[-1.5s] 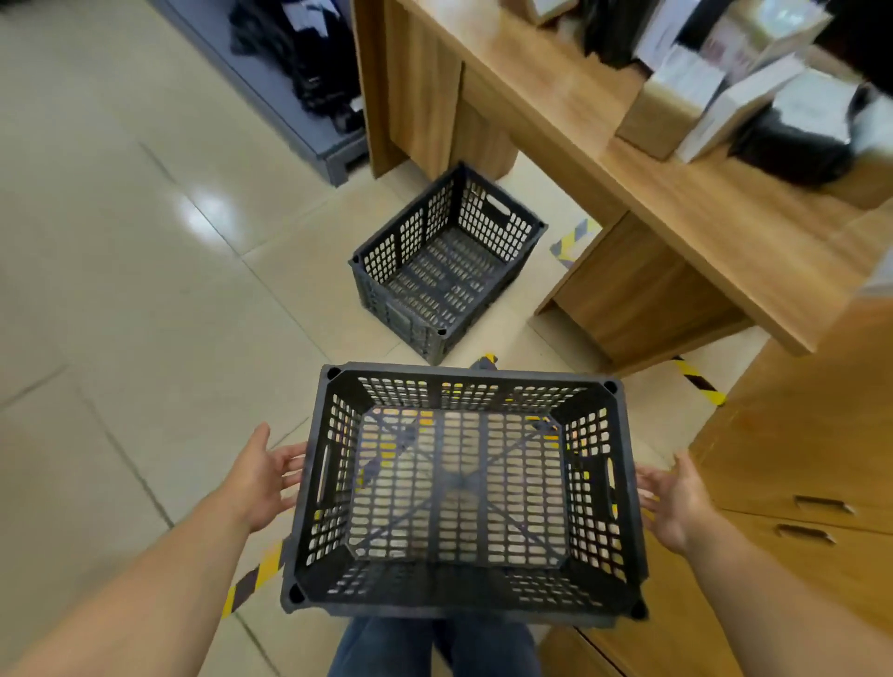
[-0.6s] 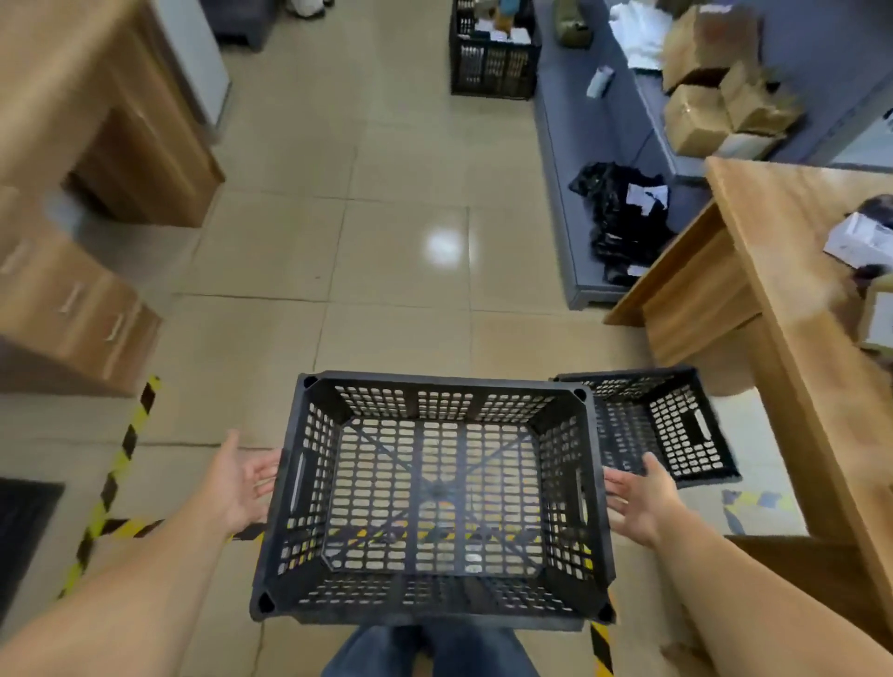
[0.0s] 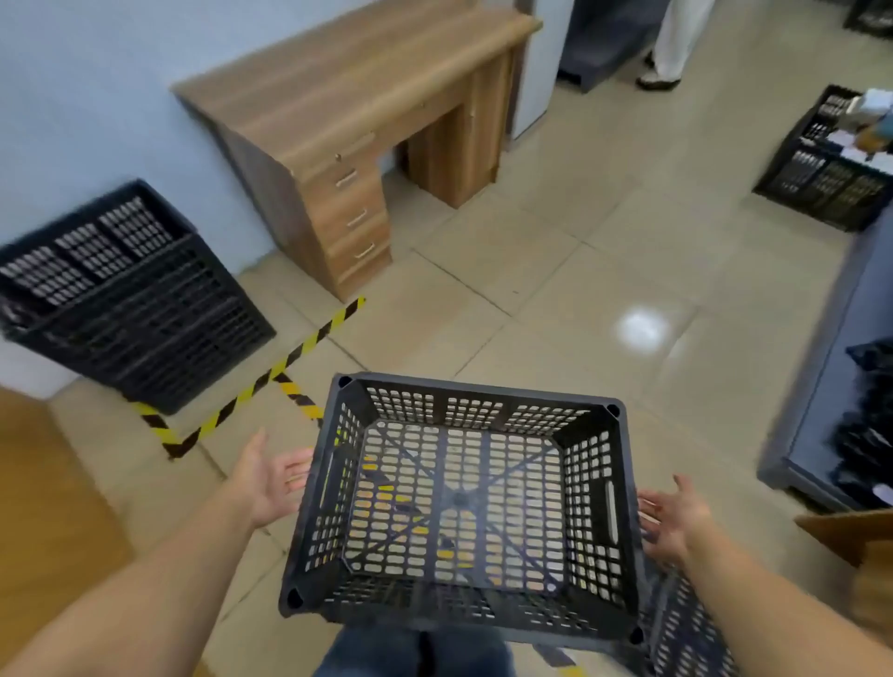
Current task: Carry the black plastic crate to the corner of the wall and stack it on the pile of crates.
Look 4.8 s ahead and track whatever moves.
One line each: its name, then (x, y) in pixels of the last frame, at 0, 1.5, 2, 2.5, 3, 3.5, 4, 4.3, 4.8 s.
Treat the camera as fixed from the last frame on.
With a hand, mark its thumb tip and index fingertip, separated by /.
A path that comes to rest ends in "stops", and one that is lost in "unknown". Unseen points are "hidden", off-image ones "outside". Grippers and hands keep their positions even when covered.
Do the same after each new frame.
black plastic crate: (463, 503) (112, 280) (49, 200) outside outside outside outside outside outside
left hand: (272, 426)/(328, 457) outside outside outside outside outside outside outside outside
right hand: (670, 471)/(621, 492) (253, 165)/(239, 199) (174, 91)/(156, 117) (93, 64)/(81, 102) (52, 45)/(52, 86) (43, 36)/(57, 73) (48, 56)/(67, 79) (60, 103)/(70, 93) (70, 102)/(79, 99)

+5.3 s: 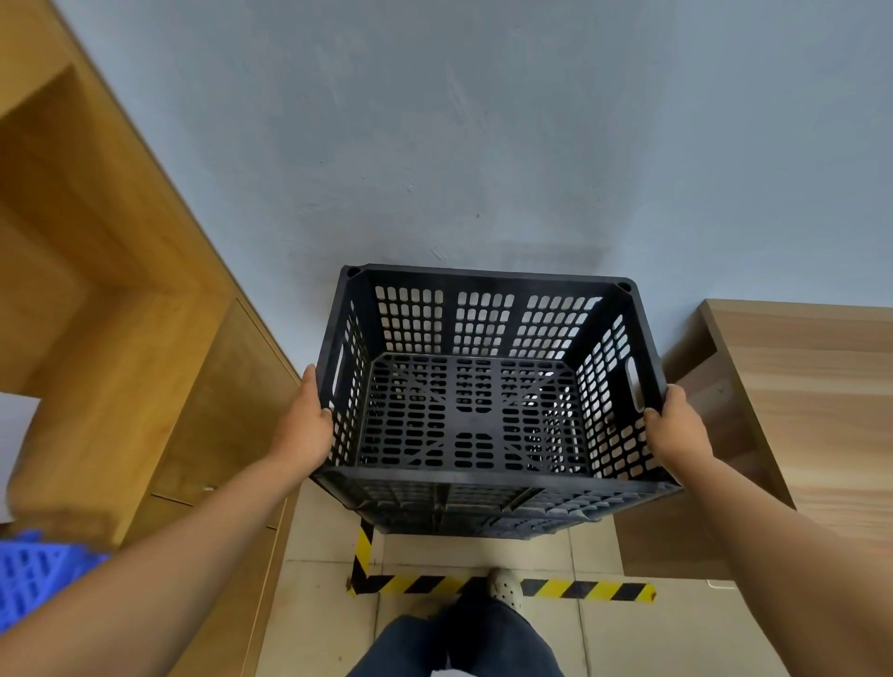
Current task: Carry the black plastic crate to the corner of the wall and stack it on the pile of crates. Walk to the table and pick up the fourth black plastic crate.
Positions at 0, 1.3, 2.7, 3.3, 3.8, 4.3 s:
black plastic crate: (484, 394) (477, 390) (489, 369) stops
left hand: (325, 407)/(311, 357) (372, 382)/(356, 336) (392, 300)/(377, 247) (516, 298)/(518, 253) (535, 301)/(533, 258) (681, 432)/(725, 403)
right hand: (652, 408)/(658, 395) (548, 424)/(572, 382) (588, 290)/(598, 247) (595, 286)/(600, 256) (630, 361)/(664, 326) (730, 538)/(816, 523)

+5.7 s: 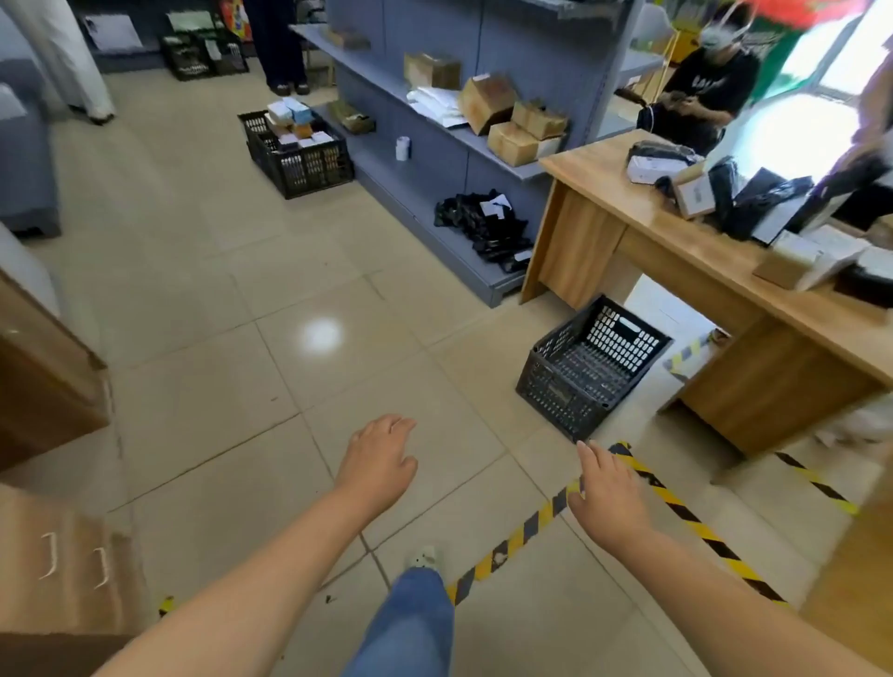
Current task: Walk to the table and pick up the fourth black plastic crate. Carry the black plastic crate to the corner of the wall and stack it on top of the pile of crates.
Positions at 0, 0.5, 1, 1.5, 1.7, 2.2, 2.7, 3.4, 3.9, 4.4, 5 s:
black plastic crate: (592, 368) (592, 368) (592, 368) (592, 368) (592, 368) (587, 369) (554, 386) (514, 401) (515, 403) (510, 416) (469, 387)
left hand: (410, 452)/(413, 412) (476, 327)/(482, 309) (542, 311)/(544, 298) (576, 333)/(573, 327) (570, 350)/(569, 344) (561, 384)/(568, 372) (516, 379)/(525, 373) (472, 370)/(463, 366) (453, 361)/(461, 367) (430, 362)/(443, 372) (366, 358)/(392, 364)
right hand: (571, 488)/(578, 441) (612, 374)/(622, 347) (643, 344)/(644, 331) (639, 343)/(636, 332) (619, 358)/(617, 346) (598, 379)/(599, 366) (585, 379)/(587, 364) (574, 372)/(577, 361) (569, 355)/(578, 354) (579, 337)/(573, 356) (529, 275)/(525, 300)

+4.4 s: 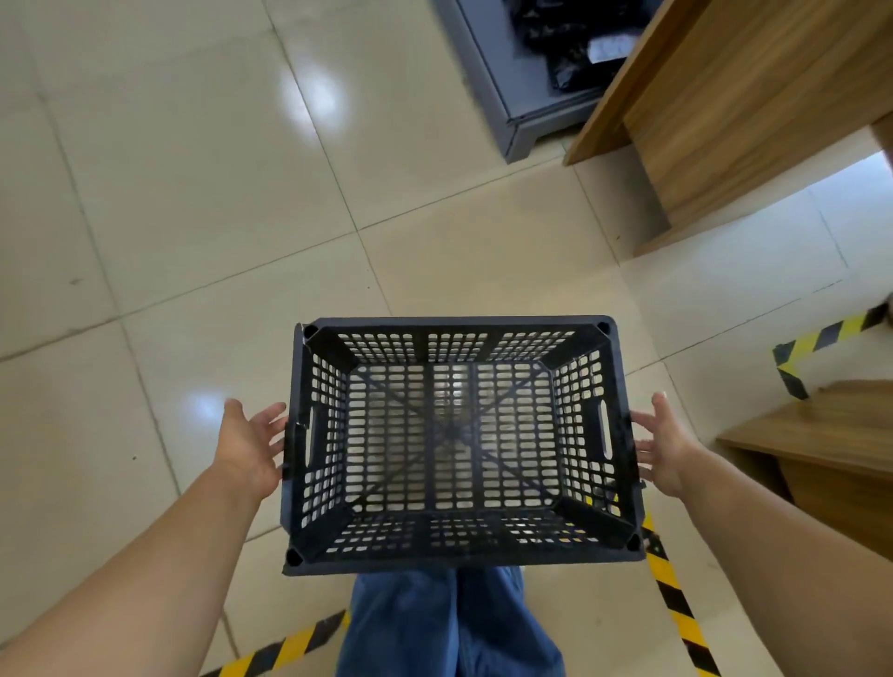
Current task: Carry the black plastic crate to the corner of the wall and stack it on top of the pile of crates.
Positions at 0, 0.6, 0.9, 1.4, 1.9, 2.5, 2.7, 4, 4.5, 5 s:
black plastic crate: (458, 440) (357, 438) (285, 441) (89, 552) outside outside hidden hidden hidden hidden
left hand: (240, 400)/(292, 403) outside outside unknown
right hand: (656, 395)/(620, 417) (567, 291)/(521, 349) (384, 171)/(377, 279) unknown

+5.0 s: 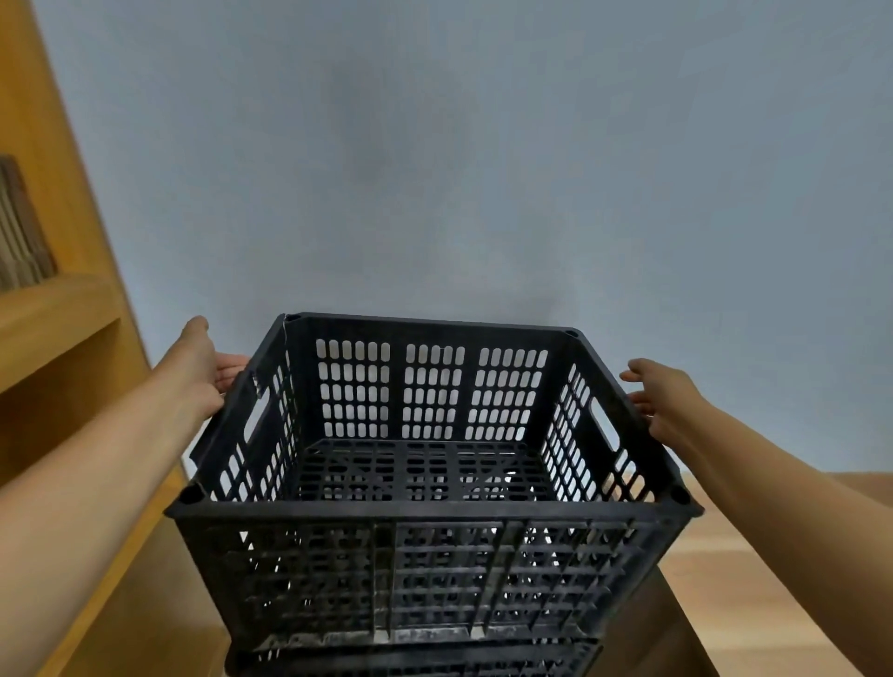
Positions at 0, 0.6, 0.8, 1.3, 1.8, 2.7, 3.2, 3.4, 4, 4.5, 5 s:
black plastic crate: (430, 477) (434, 487) (438, 498) (427, 515) (426, 507) (425, 508) (422, 517) (424, 517) (424, 513) (422, 499) (428, 487)
left hand: (202, 316)/(259, 363) (316, 422)/(316, 397) (308, 534)/(326, 510) (270, 589)/(279, 539) (278, 564)/(279, 526) (292, 537)/(315, 489) (278, 526)/(308, 492) (280, 532)/(310, 488) (446, 561)/(436, 467) (281, 448)/(311, 401) (316, 359)/(313, 327)
right hand: (627, 366)/(616, 380) (615, 438)/(610, 395) (644, 460)/(617, 401) (650, 468)/(615, 416) (651, 466)/(618, 411) (594, 441)/(600, 419) (556, 462)/(567, 424) (531, 472)/(539, 424) (425, 493)/(441, 432) (588, 461)/(577, 408) (551, 383)/(564, 339)

